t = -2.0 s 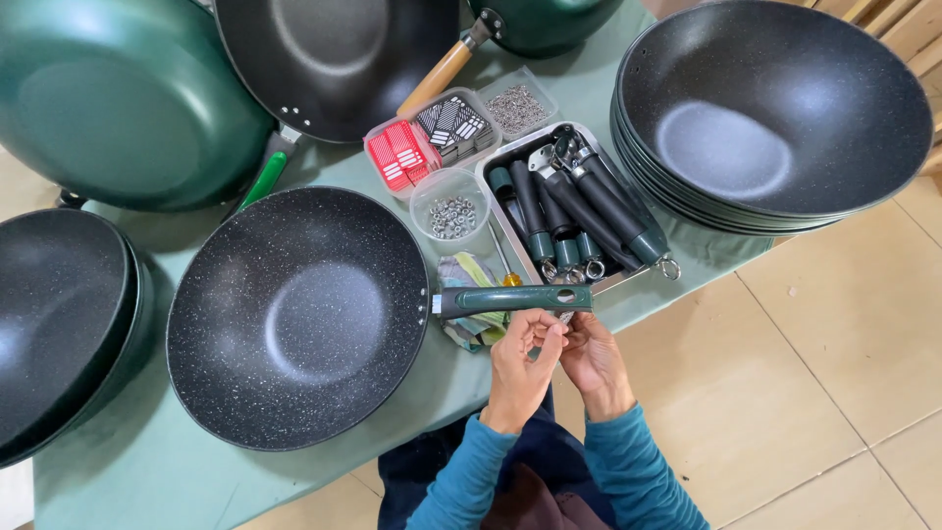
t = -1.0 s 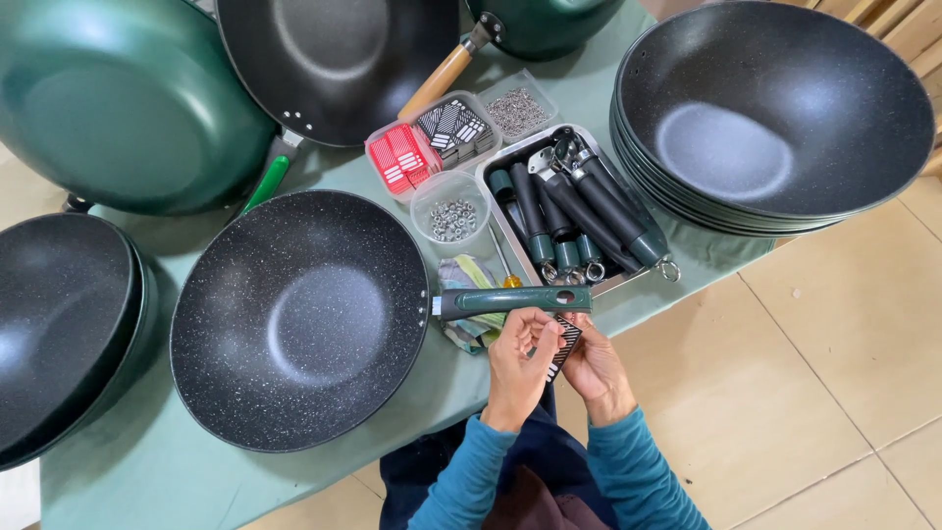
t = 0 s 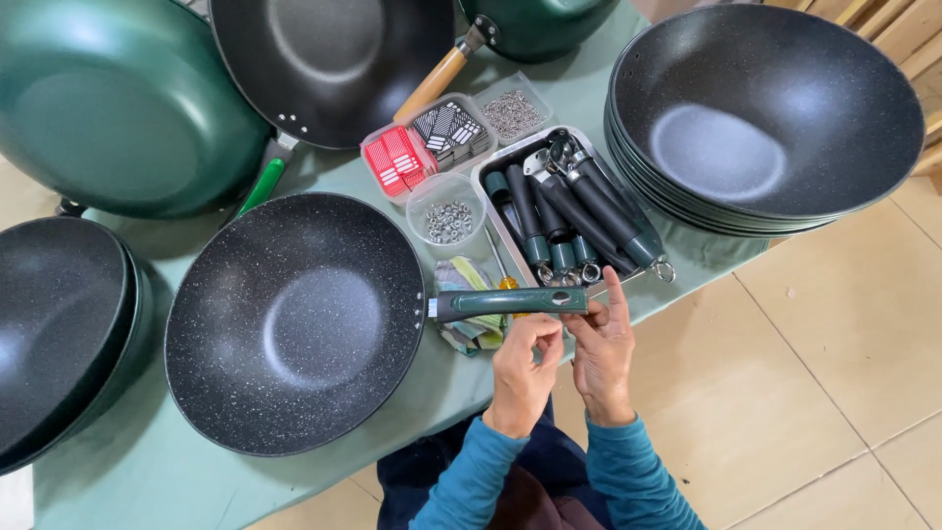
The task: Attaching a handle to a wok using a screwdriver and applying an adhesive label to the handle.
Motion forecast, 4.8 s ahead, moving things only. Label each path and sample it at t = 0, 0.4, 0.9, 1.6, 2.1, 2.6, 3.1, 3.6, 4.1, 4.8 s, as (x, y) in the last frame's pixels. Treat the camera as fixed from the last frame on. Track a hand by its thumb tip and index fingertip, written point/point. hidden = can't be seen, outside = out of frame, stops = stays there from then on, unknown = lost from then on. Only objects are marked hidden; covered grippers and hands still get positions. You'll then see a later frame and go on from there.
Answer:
left hand: (553, 327)/(558, 327) (552, 314)/(556, 301) (548, 313)/(550, 302) (554, 309)/(559, 299) (558, 305)/(583, 294) (563, 309)/(591, 302) (564, 310)/(588, 298) (560, 311)/(575, 281) (560, 311)/(574, 282) (555, 311)/(564, 283)
right hand: (563, 314)/(610, 271) (561, 308)/(611, 266) (559, 315)/(589, 269) (576, 349)/(569, 274) (579, 340)/(565, 270) (566, 324)/(555, 278) (568, 331)/(565, 272) (564, 333)/(573, 285) (561, 327)/(576, 285) (563, 325)/(587, 276)

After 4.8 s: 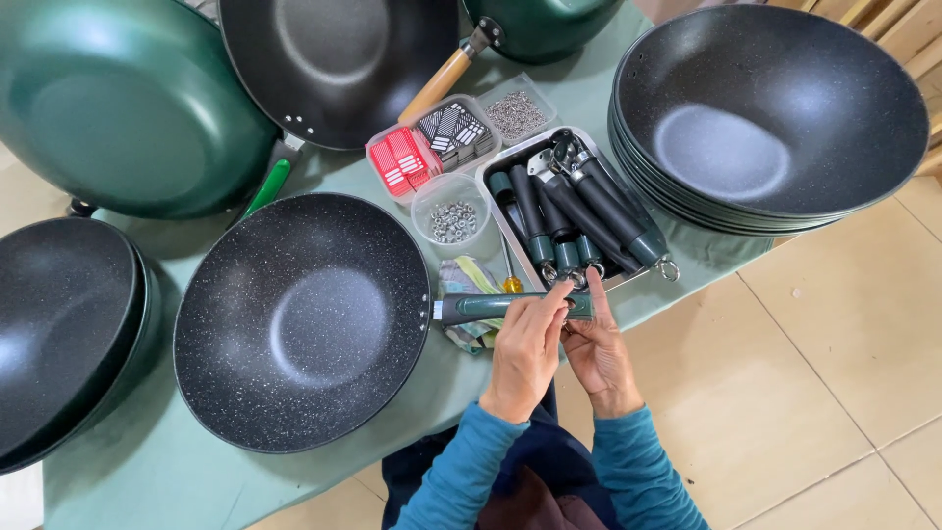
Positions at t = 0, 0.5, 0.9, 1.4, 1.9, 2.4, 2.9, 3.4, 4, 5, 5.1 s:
small black-and-white label tag with metal ring: hidden hidden hidden (567, 360) (562, 314) (558, 314) (565, 311) hidden hidden (565, 301) (565, 301)
left hand: (562, 306)/(571, 279) (561, 305)/(570, 280) (566, 309)/(591, 294) (557, 306)/(578, 283) (554, 320)/(561, 292) (555, 320)/(549, 279) (556, 317)/(540, 268) (556, 301)/(555, 248) (552, 310)/(535, 257) (559, 307)/(559, 303) (557, 308)/(558, 305)
right hand: (570, 323)/(593, 274) (574, 334)/(572, 276) (578, 343)/(573, 273) (582, 339)/(578, 275) (617, 321)/(631, 299) (560, 322)/(561, 315) (571, 311)/(571, 305) (563, 305)/(567, 295) (561, 306)/(565, 300) (572, 303)/(571, 301) (572, 303)/(571, 301)

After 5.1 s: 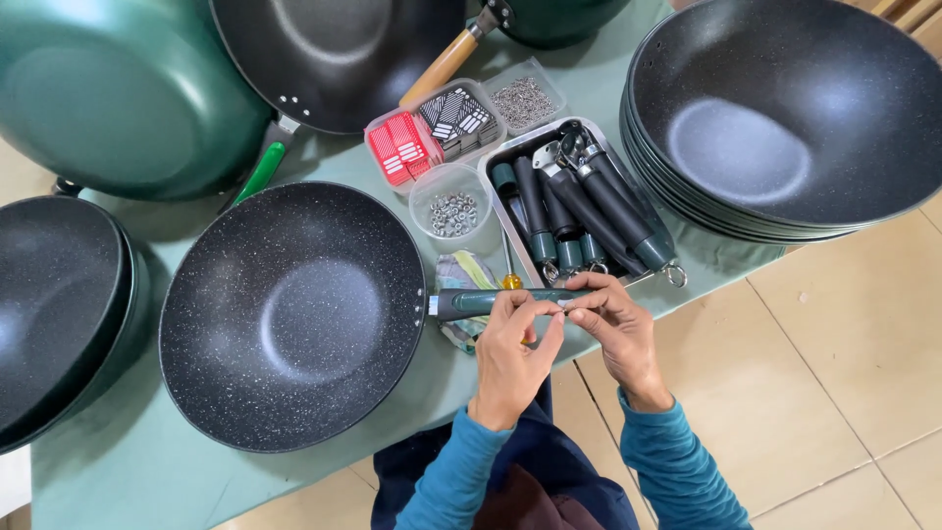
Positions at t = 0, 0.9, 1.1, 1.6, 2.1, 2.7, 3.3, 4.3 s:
small black-and-white label tag with metal ring: (564, 309) (561, 316) (564, 316) (565, 317) (571, 326) (571, 326) (572, 322) (573, 316)

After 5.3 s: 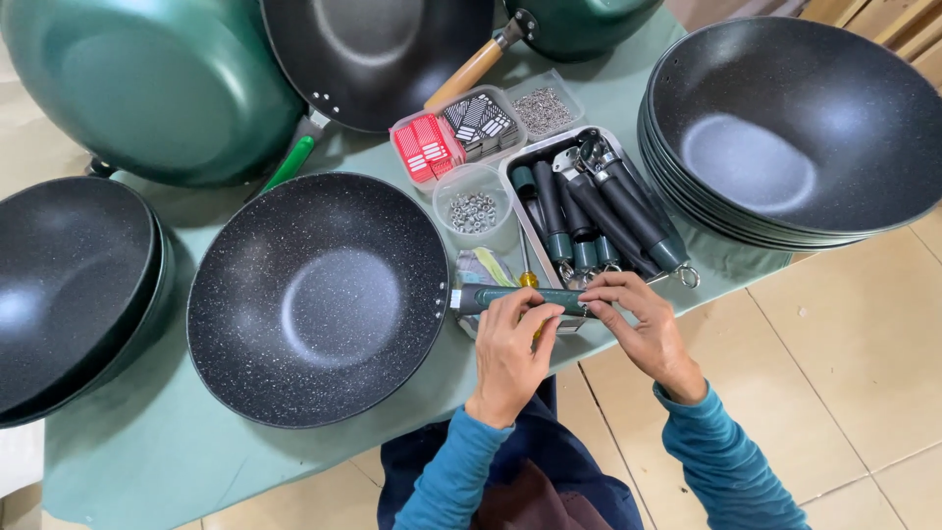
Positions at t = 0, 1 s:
left hand: (554, 316)/(558, 310) (458, 348)/(454, 334)
right hand: (591, 302)/(582, 294) (465, 321)/(473, 277)

